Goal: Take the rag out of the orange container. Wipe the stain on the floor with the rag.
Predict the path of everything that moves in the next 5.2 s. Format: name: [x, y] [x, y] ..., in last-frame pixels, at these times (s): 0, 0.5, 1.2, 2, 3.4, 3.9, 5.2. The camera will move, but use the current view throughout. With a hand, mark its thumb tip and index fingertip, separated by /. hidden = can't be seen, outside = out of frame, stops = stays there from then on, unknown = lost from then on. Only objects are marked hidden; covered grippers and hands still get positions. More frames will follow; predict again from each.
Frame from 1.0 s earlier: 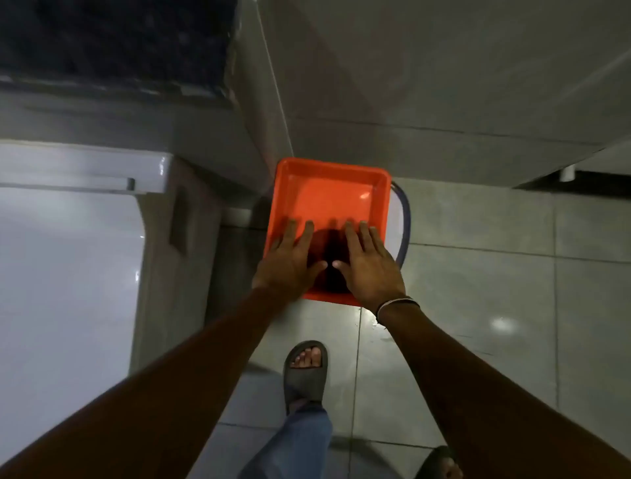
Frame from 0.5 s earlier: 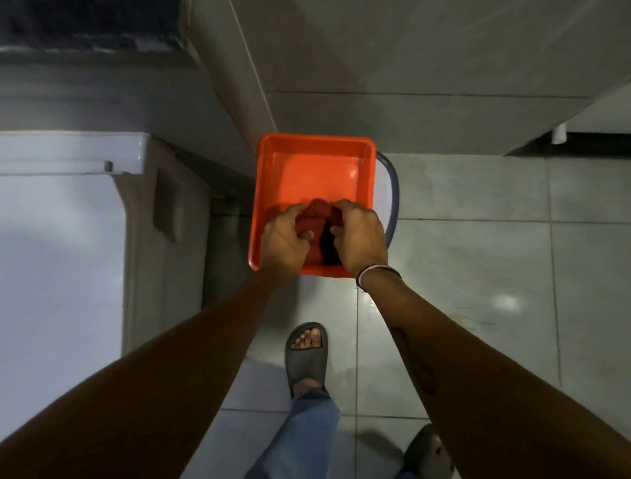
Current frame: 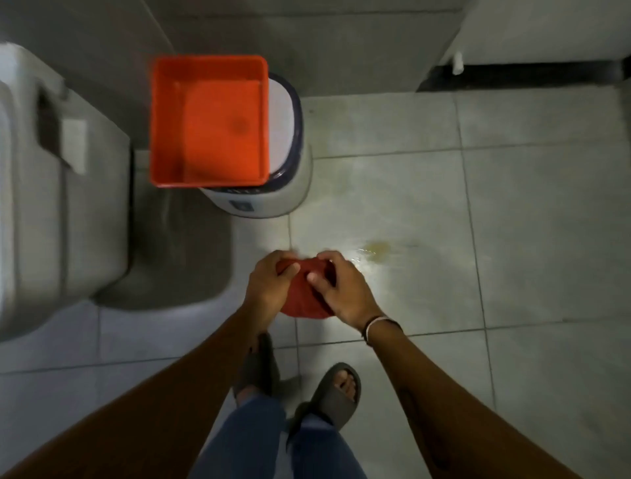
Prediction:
red rag: [307, 287] [349, 318] [368, 303] [363, 285] [425, 286] [450, 287] [359, 203]
left hand: [298, 269]/[300, 262] [341, 311]/[343, 296] [326, 328]/[316, 278] [321, 317]/[310, 266] [346, 299]/[344, 244] [350, 291]/[343, 236] [332, 290]/[316, 243]
right hand: [312, 280]/[318, 258] [362, 322]/[367, 297] [352, 307]/[371, 291] [349, 291]/[364, 271] [413, 288]/[432, 274] [437, 280]/[454, 273] [348, 213]/[360, 194]

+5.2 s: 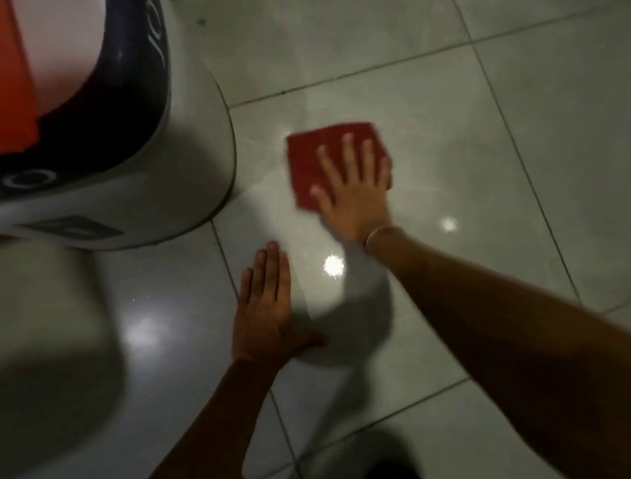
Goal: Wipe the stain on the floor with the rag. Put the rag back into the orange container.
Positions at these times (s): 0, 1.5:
red rag: [337, 166] [174, 306]
left hand: [331, 341]/[278, 258] [107, 331]/[76, 341]
right hand: [321, 190]/[332, 150] [227, 298]/[235, 260]

